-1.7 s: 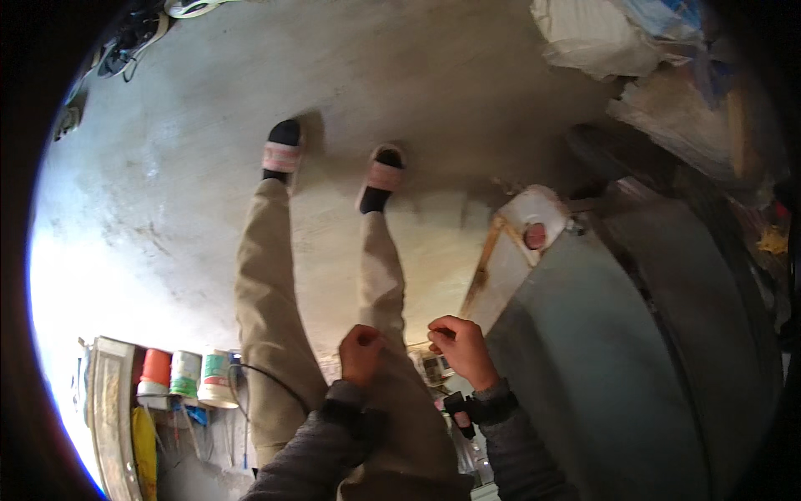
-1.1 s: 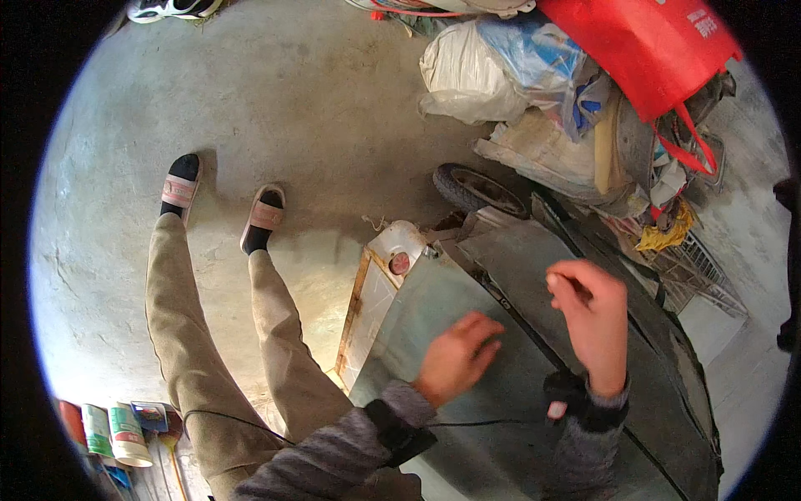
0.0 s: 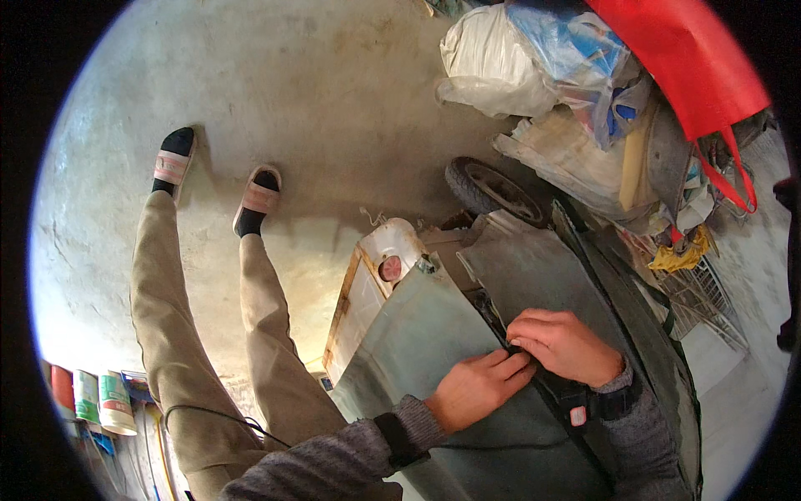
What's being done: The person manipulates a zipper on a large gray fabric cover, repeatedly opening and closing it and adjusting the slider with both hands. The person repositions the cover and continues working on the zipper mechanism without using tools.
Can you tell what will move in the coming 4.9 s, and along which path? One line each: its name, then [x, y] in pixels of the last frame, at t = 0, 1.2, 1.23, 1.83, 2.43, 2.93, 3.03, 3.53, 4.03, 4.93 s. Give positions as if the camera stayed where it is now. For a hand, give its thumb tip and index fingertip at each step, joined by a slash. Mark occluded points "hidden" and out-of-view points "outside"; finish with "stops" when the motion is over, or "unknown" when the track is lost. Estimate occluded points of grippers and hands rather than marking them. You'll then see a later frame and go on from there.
left hand: [506, 388]/[537, 364] [511, 331]/[476, 323] [510, 330]/[476, 326] [518, 339]/[481, 321] [513, 342]/[475, 322] [507, 345]/[473, 313] [506, 346]/[474, 311] [509, 347]/[477, 307] [513, 350]/[478, 314] [512, 346]/[472, 315]
right hand: [519, 342]/[516, 337] [519, 369]/[515, 359] [519, 368]/[516, 359] [525, 367]/[518, 356] [529, 367]/[522, 354] [519, 370]/[508, 355] [517, 371]/[510, 358] [521, 372]/[520, 360] stops

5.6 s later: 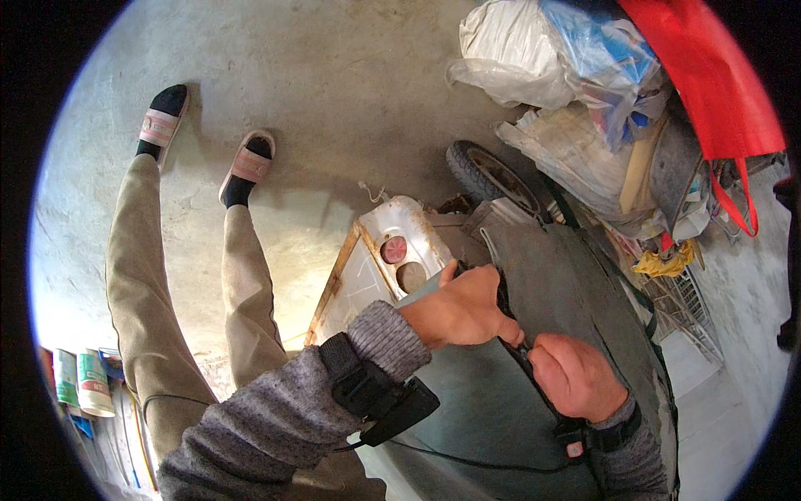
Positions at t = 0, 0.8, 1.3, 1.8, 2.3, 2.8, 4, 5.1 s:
gray-green fabric cover: [519, 373] [575, 364] [572, 383] [568, 384] [569, 381] [568, 379] [567, 369] [562, 361]
metal zipper slider: [526, 348] [521, 362] [502, 373] [500, 380] stops
left hand: [521, 339]/[476, 316] [518, 351]/[482, 314] [490, 360]/[491, 304] [499, 369]/[479, 322] [491, 368]/[491, 322] [490, 369]/[478, 327] [490, 387]/[493, 375] [483, 385]/[491, 371]
right hand: [534, 368]/[534, 354] [532, 412]/[547, 393] [497, 389]/[515, 387] [494, 395]/[513, 392] [490, 387]/[509, 381] [494, 383]/[510, 384] [485, 386]/[507, 374] [484, 382]/[506, 371]

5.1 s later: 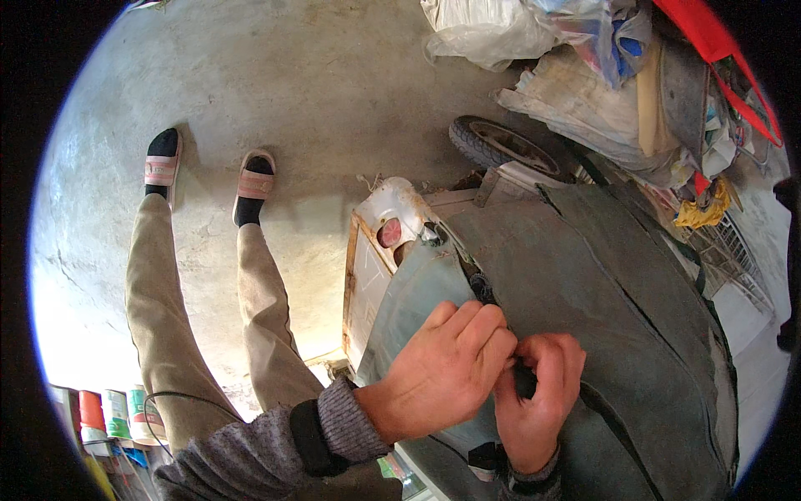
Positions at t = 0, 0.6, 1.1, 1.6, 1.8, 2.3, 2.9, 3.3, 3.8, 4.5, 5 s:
gray-green fabric cover: [588, 328] [583, 324] [578, 326] [574, 330] stops
left hand: [494, 368]/[500, 350] [494, 367]/[503, 347] [465, 349]/[470, 329] [510, 370]/[507, 346] [511, 367]/[504, 349] [510, 363]/[504, 348] [505, 362]/[504, 347] [511, 363]/[511, 349] [511, 358]/[507, 346] [481, 324]/[478, 320] [506, 360]/[504, 338]
right hand: [498, 364]/[520, 348] [511, 371]/[529, 358] [516, 377]/[529, 372] [521, 371]/[532, 368] [520, 372]/[531, 369] [510, 375]/[526, 368] [509, 373]/[526, 367] [516, 368]/[528, 367] stops

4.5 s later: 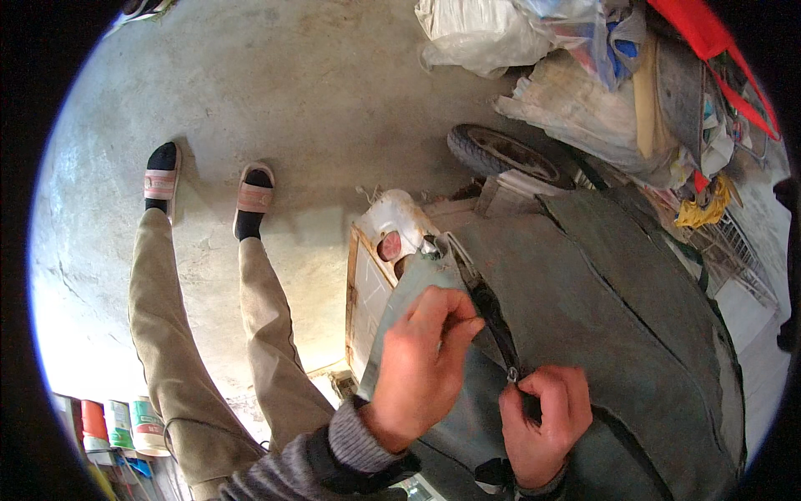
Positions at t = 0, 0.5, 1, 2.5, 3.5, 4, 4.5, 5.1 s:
gray-green fabric cover: [576, 341] [575, 338] [573, 340] [575, 337] [579, 339] [581, 337] [550, 349] [550, 349]
left hand: [483, 337]/[480, 333] [509, 373]/[507, 351] [505, 369]/[506, 354] [506, 392]/[497, 373] [505, 365]/[500, 355] [503, 362]/[492, 349] [400, 312]/[401, 307] [53, 198]/[63, 209]
right hand: [516, 384]/[530, 380] [516, 379]/[531, 374] [518, 377]/[531, 374] [510, 386]/[520, 365] [522, 376]/[532, 365] [519, 371]/[528, 364] [444, 429]/[455, 429] [414, 500]/outside

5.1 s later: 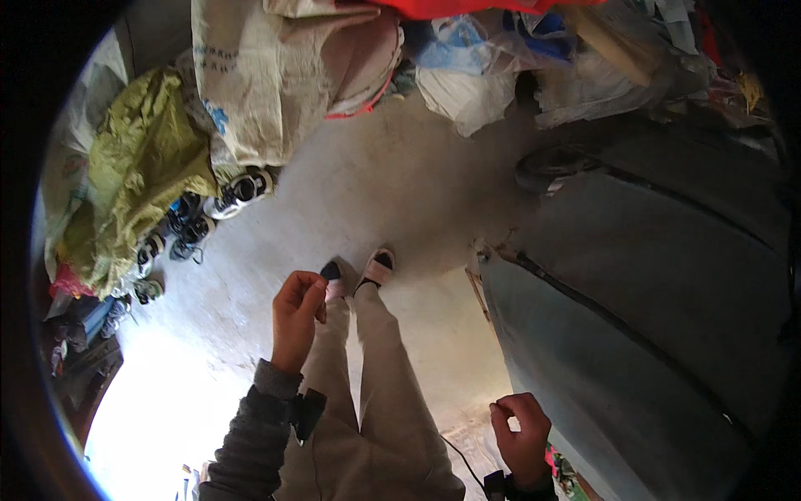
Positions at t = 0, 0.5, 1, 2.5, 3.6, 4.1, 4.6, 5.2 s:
gray-green fabric cover: [651, 307] [651, 307] [651, 307] [665, 317] [640, 348] [635, 350] stops
left hand: [320, 283]/[322, 286] [374, 265]/[375, 269] [420, 269]/[416, 272] [550, 256]/[546, 246] [575, 283]/[569, 276] [580, 292]/[576, 285] [574, 292]/[563, 277] [568, 285]/[564, 270]
right hand: [493, 406]/[499, 405] [478, 401]/[485, 400] [374, 440]/[378, 441] [413, 317]/[408, 320] [516, 268]/[509, 269] [533, 277]/[516, 267] [526, 280]/[510, 267] [527, 282]/[511, 267]

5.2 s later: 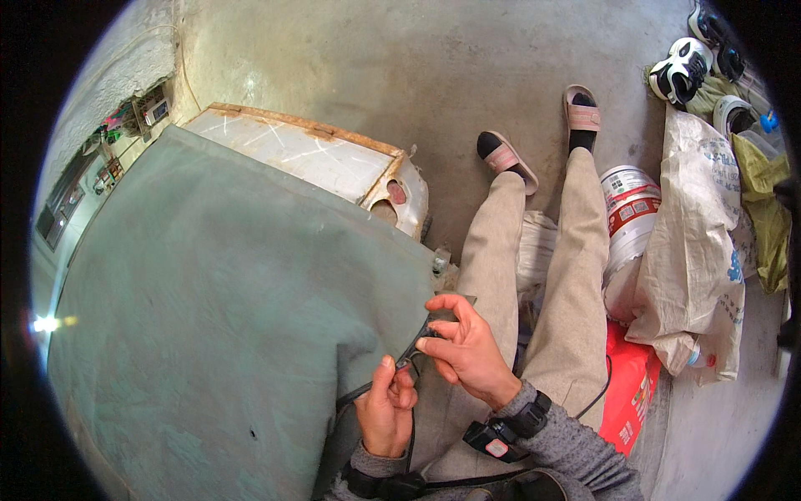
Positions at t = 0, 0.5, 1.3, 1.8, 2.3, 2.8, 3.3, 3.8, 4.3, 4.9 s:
left hand: [380, 356]/[402, 365] [380, 357]/[386, 375] [384, 359]/[391, 381] [386, 360]/[395, 388] [393, 362]/[400, 390] [394, 362]/[401, 388] [391, 361]/[405, 385] [394, 366]/[404, 395] [391, 365]/[406, 393] [387, 364]/[423, 379]
right hand: [417, 340]/[427, 305] [416, 345]/[425, 300] [409, 374]/[414, 370] [410, 380]/[420, 377] [408, 376]/[427, 373] [416, 373]/[417, 362] [408, 372]/[421, 367] [409, 372]/[425, 367] [413, 371]/[429, 365] [428, 361]/[435, 286]

